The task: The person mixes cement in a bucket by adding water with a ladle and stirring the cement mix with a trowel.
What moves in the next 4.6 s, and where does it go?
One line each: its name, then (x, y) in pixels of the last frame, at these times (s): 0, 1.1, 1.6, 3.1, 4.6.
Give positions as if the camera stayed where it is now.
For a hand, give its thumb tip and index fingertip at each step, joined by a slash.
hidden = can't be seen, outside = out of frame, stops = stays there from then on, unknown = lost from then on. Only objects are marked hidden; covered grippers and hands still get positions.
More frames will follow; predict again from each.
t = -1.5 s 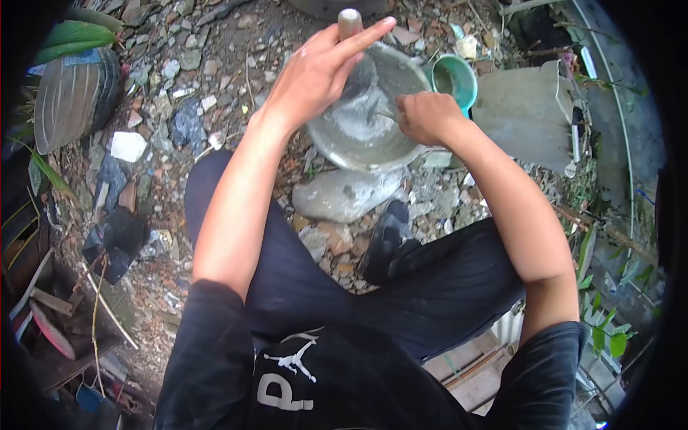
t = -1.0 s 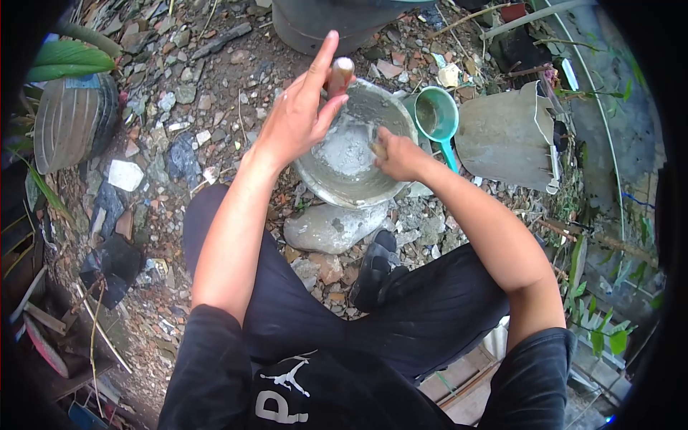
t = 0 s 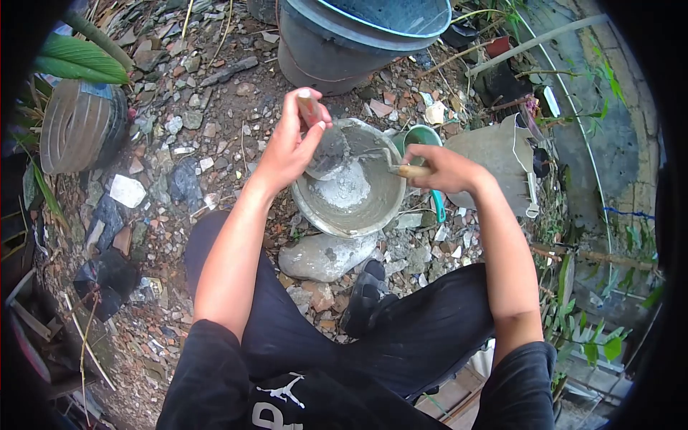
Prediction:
large round-bladed trowel: (325, 144) (329, 133) (308, 129) (306, 133) (316, 132)
small wooden-handled trowel: (388, 159) (379, 186) (364, 164) (365, 178) (370, 198)
teal plastic water ladle: (421, 145) (421, 145) (421, 145) (421, 145) (418, 128)
left hand: (328, 126)/(326, 97) (276, 88)/(282, 90) (279, 89)/(279, 90) (287, 92)/(287, 91) (301, 93)/(300, 93)
right hand: (411, 183)/(409, 167) (404, 202)/(400, 188) (378, 185)/(375, 171) (386, 190)/(375, 178) (427, 155)/(433, 164)

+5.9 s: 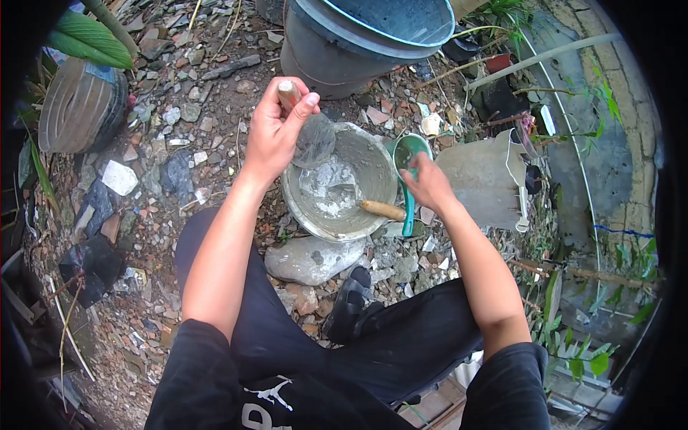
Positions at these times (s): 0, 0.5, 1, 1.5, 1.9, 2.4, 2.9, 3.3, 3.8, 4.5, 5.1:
large round-bladed trowel: (312, 133) (305, 139) (300, 136) (300, 139) (301, 138) (305, 139) (303, 139) (299, 136) (292, 132) (287, 133) (292, 137)
small wooden-handled trowel: (360, 202) (361, 166) (351, 175) (350, 188) (353, 189) (357, 183) (356, 185) (354, 175) (350, 163) (354, 166) (347, 176)
left hand: (313, 96)/(309, 95) (313, 105)/(303, 100) (305, 100)/(297, 95) (306, 101)/(299, 94) (307, 104)/(300, 97) (312, 101)/(305, 96) (308, 101)/(302, 95) (305, 97)/(297, 93) (293, 93)/(287, 87) (290, 92)/(284, 88) (297, 96)/(291, 90)
right hand: (401, 171)/(415, 165) (372, 183)/(374, 166) (367, 194)/(365, 177) (368, 202)/(362, 188) (373, 199)/(364, 188) (371, 196)/(371, 187) (376, 198)/(370, 182) (367, 186)/(369, 174) (361, 183)/(356, 165) (367, 185)/(363, 168) (347, 193)/(354, 196)

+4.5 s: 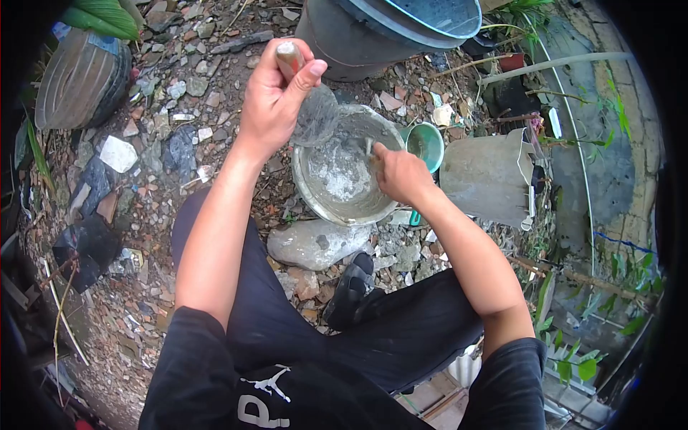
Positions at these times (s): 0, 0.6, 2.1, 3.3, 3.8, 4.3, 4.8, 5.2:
large round-bladed trowel: (313, 110) (317, 114) (318, 124) (320, 117) (318, 118) (316, 118) (318, 116) (322, 114)
small wooden-handled trowel: (369, 150) (360, 162) (354, 189) (362, 153) (358, 160) (367, 157) (364, 185) (380, 188)
left hand: (321, 66)/(313, 61) (327, 72)/(320, 65) (333, 86)/(323, 78) (324, 77)/(317, 68) stops
right hand: (381, 170)/(378, 153) (359, 177)/(366, 181) (383, 178)/(370, 178) (373, 160)/(372, 152) (378, 166)/(379, 158) (386, 167)/(396, 166) (377, 191)/(384, 183) (426, 163)/(434, 176)

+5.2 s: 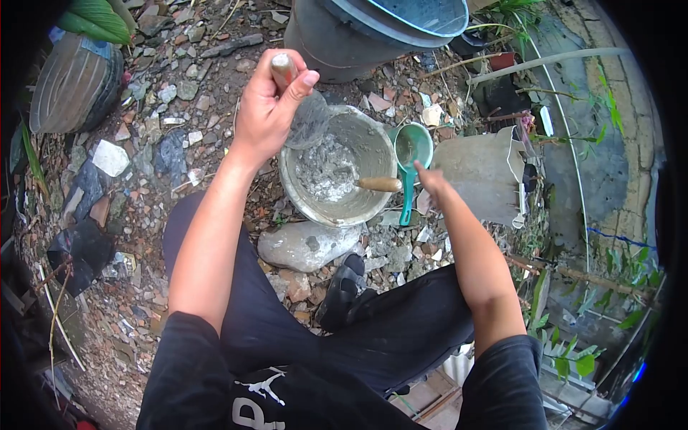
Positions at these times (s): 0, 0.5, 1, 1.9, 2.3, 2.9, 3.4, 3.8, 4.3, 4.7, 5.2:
large round-bladed trowel: (305, 115) (315, 123) (314, 129) (317, 131) (315, 125) (294, 113) (280, 115) (279, 116) (281, 116) (282, 119) (287, 121)
small wooden-handled trowel: (359, 182) (359, 182) (359, 182) (359, 182) (359, 182) (359, 182) (351, 161) (338, 151) (338, 161) (346, 173) (342, 169)
teal plastic water ladle: (413, 148) (413, 119) (397, 120) (400, 122) (413, 120) (409, 142) stops
left hand: (309, 76)/(304, 70) (326, 85)/(316, 80) (333, 87)/(319, 83) (336, 89)/(322, 85) (326, 87)/(318, 79) (291, 60)/(285, 58) (271, 61)/(267, 61) (277, 63)/(270, 62) (287, 65)/(278, 62) (290, 66)/(279, 68) (298, 70)/(286, 68)
right hand: (415, 163)/(424, 176) (420, 146)/(423, 164) (418, 153)/(426, 156) (422, 154)/(431, 157) (417, 146)/(421, 159) (400, 152)/(412, 157) (362, 163)/(370, 158) (360, 164)/(362, 151) (361, 175)/(354, 161) (382, 180)/(381, 167) (383, 171)/(382, 166)

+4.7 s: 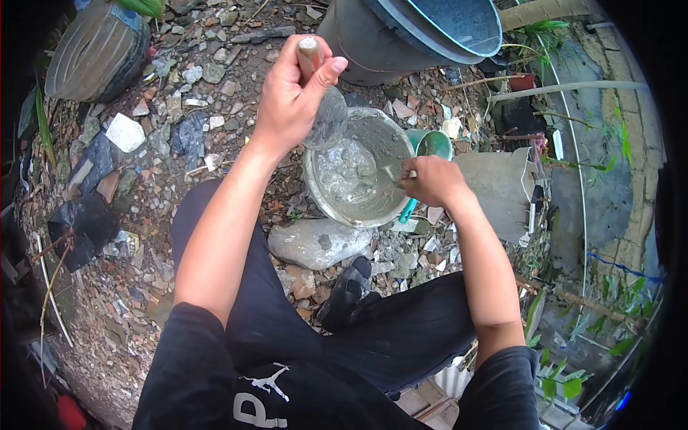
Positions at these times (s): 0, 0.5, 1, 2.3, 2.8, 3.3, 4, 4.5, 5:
large round-bladed trowel: (327, 113) (331, 116) (338, 121) (332, 114) (331, 122) (338, 123) (343, 119) (362, 109) (408, 155)
small wooden-handled trowel: (391, 175) (385, 170) (387, 166) (387, 163) (423, 161) (419, 166) (428, 161) (425, 173) (459, 183)
left hand: (343, 62)/(329, 62) (351, 67)/(336, 64) (354, 75)/(345, 68) (350, 67)/(338, 63) (296, 49)/(297, 62) (290, 53)/(284, 79) (297, 49)/(292, 74) (326, 49)/(322, 74) (394, 145)/(382, 153)
right hand: (404, 186)/(404, 174) (406, 178)/(405, 172) (404, 175)/(400, 169) (389, 173)/(395, 172) (437, 188)/(438, 179) (419, 189)/(421, 174) (423, 185)/(426, 173) (417, 193)/(415, 206) (408, 183)/(397, 191)

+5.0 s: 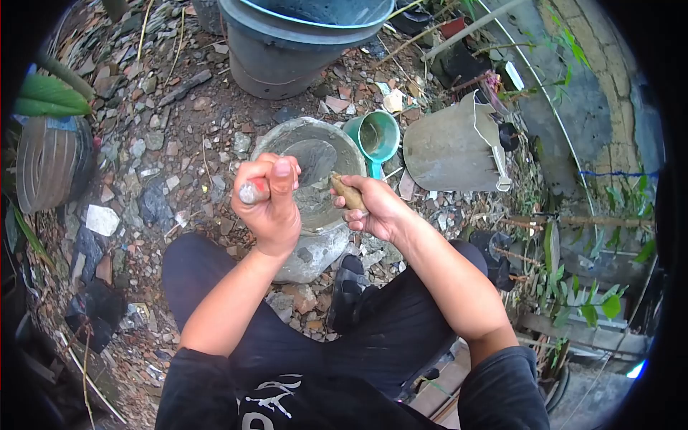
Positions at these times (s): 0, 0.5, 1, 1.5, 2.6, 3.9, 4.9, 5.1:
large round-bladed trowel: (302, 166) (316, 178) (281, 176) (278, 142) (267, 141) (270, 146) (256, 141) (248, 132)
small wooden-handled trowel: (334, 181) (335, 184) (345, 180) (330, 178) (323, 207) (323, 203) (328, 194) (329, 191)
left hand: (281, 165)/(279, 174) (334, 193)/(319, 196) (247, 151)/(251, 175) (199, 156)/(221, 177) (170, 149)/(196, 169) (179, 146)/(200, 168) (153, 142)/(177, 162) (145, 146)/(172, 164)
right hand: (344, 179)/(337, 190) (347, 182)/(339, 196) (351, 190)/(357, 205) (345, 219)/(353, 199) (331, 249)/(340, 234) (325, 242)/(332, 226) (334, 224)/(343, 208) (341, 222)/(349, 208)

